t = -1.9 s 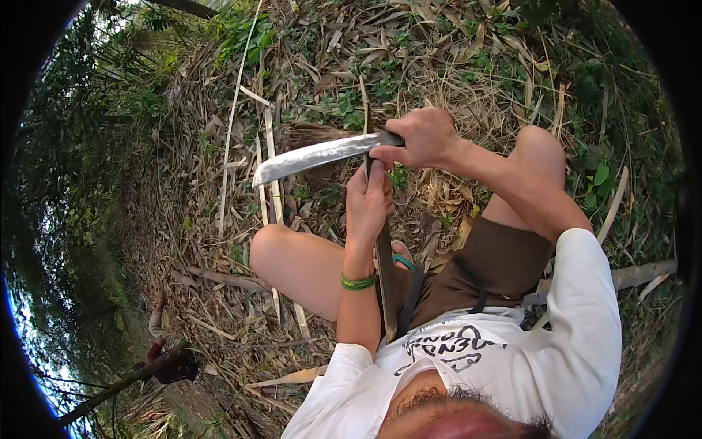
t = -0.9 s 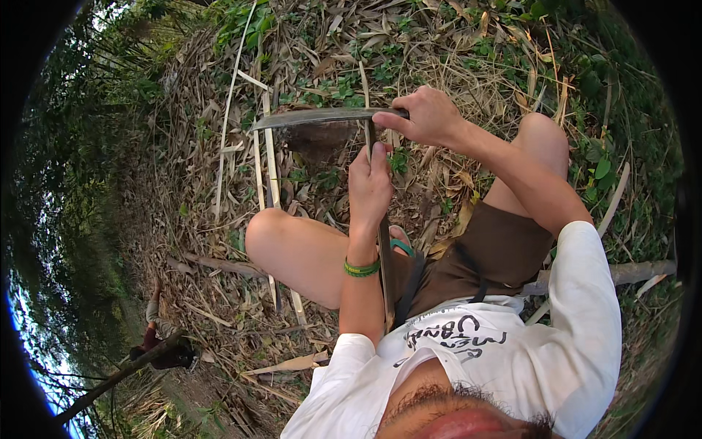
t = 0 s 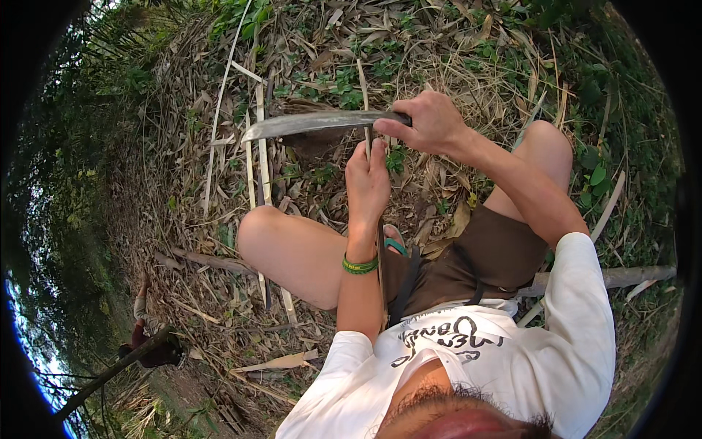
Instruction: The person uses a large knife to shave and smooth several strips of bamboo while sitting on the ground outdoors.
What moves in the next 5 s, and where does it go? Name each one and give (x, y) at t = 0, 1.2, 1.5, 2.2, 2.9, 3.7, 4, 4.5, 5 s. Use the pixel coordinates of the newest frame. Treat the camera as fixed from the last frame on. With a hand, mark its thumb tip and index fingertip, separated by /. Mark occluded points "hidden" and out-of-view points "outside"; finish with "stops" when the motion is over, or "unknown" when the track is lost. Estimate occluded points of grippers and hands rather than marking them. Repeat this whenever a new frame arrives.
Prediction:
large machete knife: (338, 119) (340, 123) (431, 19) (347, 148) (341, 117) (418, 18) (335, 158) (415, 5) (345, 144)
left hand: (376, 140)/(384, 152) (380, 145)/(382, 154) (371, 162)/(381, 174) (391, 149)/(389, 160) (384, 155)/(382, 166) (383, 178)/(382, 189) (381, 163)/(382, 176) (389, 193)/(401, 211) (389, 162)/(391, 182)
right hand: (378, 122)/(409, 121) (375, 126)/(406, 118) (441, 30)/(468, 57) (381, 142)/(410, 125) (383, 122)/(418, 122) (427, 42)/(455, 64) (378, 159)/(411, 144) (436, 25)/(466, 51) (381, 154)/(415, 136)

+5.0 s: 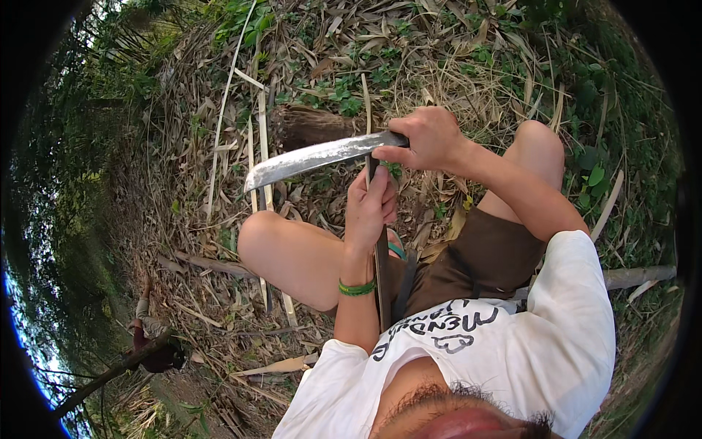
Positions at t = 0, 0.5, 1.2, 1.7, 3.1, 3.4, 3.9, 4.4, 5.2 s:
large machete knife: (340, 149) (365, 48) (405, 24) (381, 45) (351, 96) (358, 59) (353, 130) (379, 45) (405, 27)
tapered bamboo strip: (378, 214) (359, 216) (364, 217) (378, 216) (370, 219) (359, 222) (375, 224) (354, 230) (357, 230)
left hand: (383, 166)/(384, 184) (350, 180)/(372, 188) (360, 209)/(387, 221) (369, 180)/(391, 172) (373, 165)/(382, 187) (345, 177)/(367, 191) (376, 171)/(386, 189) (341, 195)/(364, 205) (342, 212)/(367, 227)
right hand: (375, 158)/(409, 140) (400, 67)/(429, 85) (424, 50)/(453, 72) (370, 96)/(378, 99) (380, 104)/(415, 98) (394, 77)/(424, 90) (381, 135)/(412, 118) (410, 65)/(441, 83) (425, 52)/(455, 70)

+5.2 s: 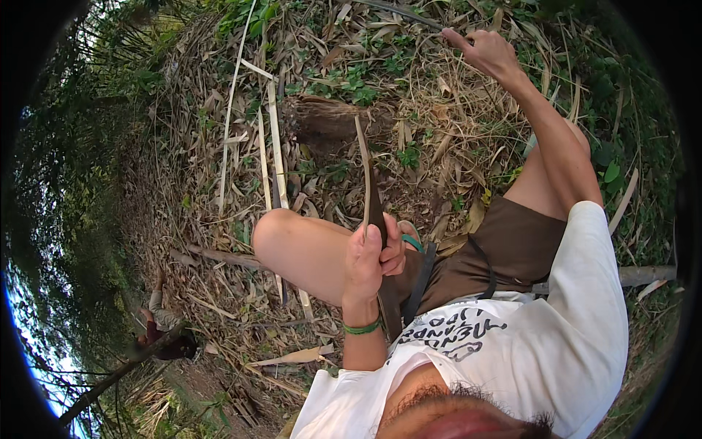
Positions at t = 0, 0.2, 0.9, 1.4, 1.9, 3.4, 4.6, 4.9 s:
large machete knife: (417, 18) (360, 75) (403, 24) (360, 142) (416, 15) (357, 136) (360, 157) (369, 122)
tapered bamboo strip: (377, 233) (373, 226) (397, 225) (395, 222) (388, 229) (393, 234) (390, 232) (397, 231)
left hand: (362, 215)/(387, 229) (346, 190)/(382, 202) (385, 203)/(402, 222) (384, 173)/(396, 196) (378, 208)/(397, 228) (386, 187)/(397, 206) (370, 175)/(393, 197) (380, 177)/(399, 201)
right hand: (439, 44)/(469, 62) (404, 91)/(436, 98) (434, 50)/(461, 62) (391, 147)/(421, 120) (439, 39)/(467, 56) (392, 142)/(428, 122) (394, 153)/(432, 134) (403, 121)/(438, 105)

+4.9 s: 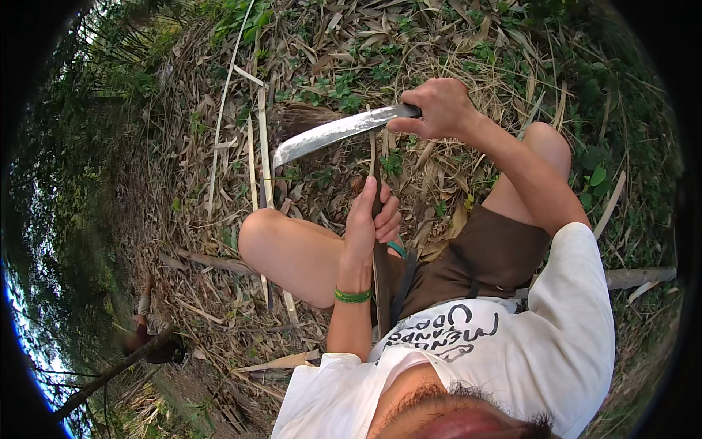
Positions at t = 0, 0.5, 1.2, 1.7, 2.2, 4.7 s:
large machete knife: (356, 124) (340, 120) (355, 88) (357, 112) (424, 1) (377, 45)
tapered bamboo strip: (378, 230) (360, 229) (366, 218) (375, 217) (350, 203) (377, 204)
left hand: (364, 176)/(382, 201) (336, 178)/(360, 202) (357, 167)/(370, 186) (374, 162)/(381, 183) (349, 178)/(359, 199) unknown
right hand: (389, 124)/(425, 109) (383, 126)/(418, 120) (390, 101)/(420, 101) (385, 117)/(415, 96) (432, 23)/(446, 49) (368, 79)/(380, 90)

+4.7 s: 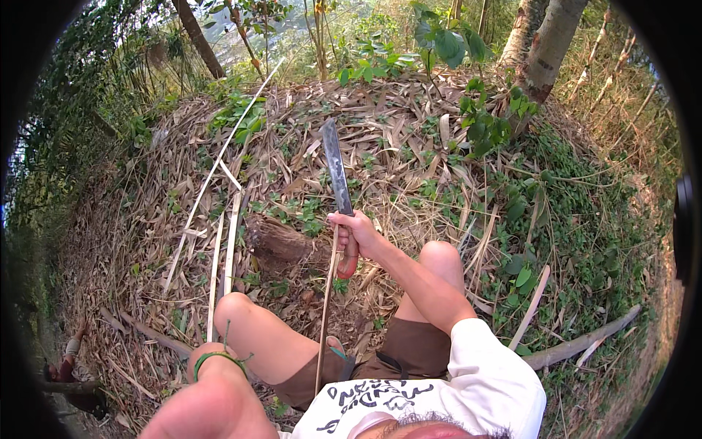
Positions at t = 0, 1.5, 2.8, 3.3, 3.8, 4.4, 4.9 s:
large machete knife: (341, 189) (382, 158) (318, 175) (297, 228) (298, 248) (294, 249) (327, 184)
tapered bamboo strip: (326, 313) (311, 300) (301, 306) (305, 307) (309, 316) (314, 324) (317, 326)
right hand: (330, 216)/(338, 225) (373, 178)/(383, 168) (339, 206)/(343, 208) (325, 243)/(339, 233) (322, 246)/(346, 231) (318, 258)/(346, 244) (341, 200)/(368, 203)

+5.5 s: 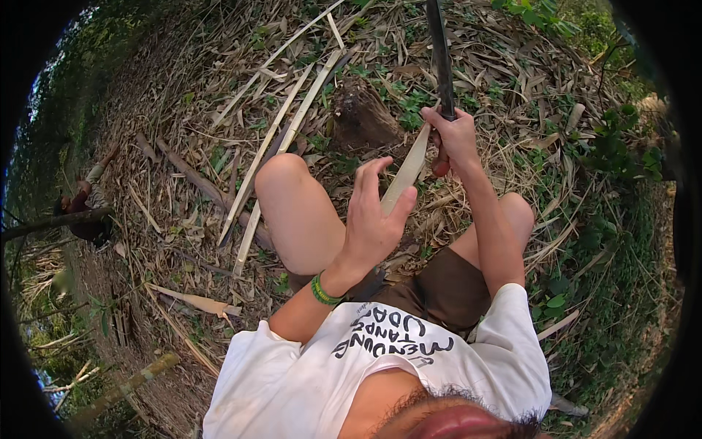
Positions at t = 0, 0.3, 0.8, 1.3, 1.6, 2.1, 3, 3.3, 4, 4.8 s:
large machete knife: (444, 71) (444, 67) (426, 69) (459, 83) (473, 97) (430, 126) (416, 158) (415, 154) (417, 155) (405, 130)
tapered bamboo strip: (395, 195) (343, 269) (346, 253) (304, 214) (209, 174) (87, 161) (130, 100) (130, 89) (97, 66) (138, 41)
left hand: (410, 187)/(386, 157) (325, 304)/(353, 305) (303, 329)/(327, 345) (218, 301)/(229, 290) (78, 249)/(87, 206) unknown
right hand: (424, 109)/(432, 120) (423, 94)/(430, 102) (405, 98)/(411, 105) (430, 95)/(434, 105) (441, 97)/(439, 106) (425, 156)/(429, 156) (415, 183)/(426, 190) (416, 182)/(427, 189) (419, 180)/(432, 192) (412, 150)/(420, 173)

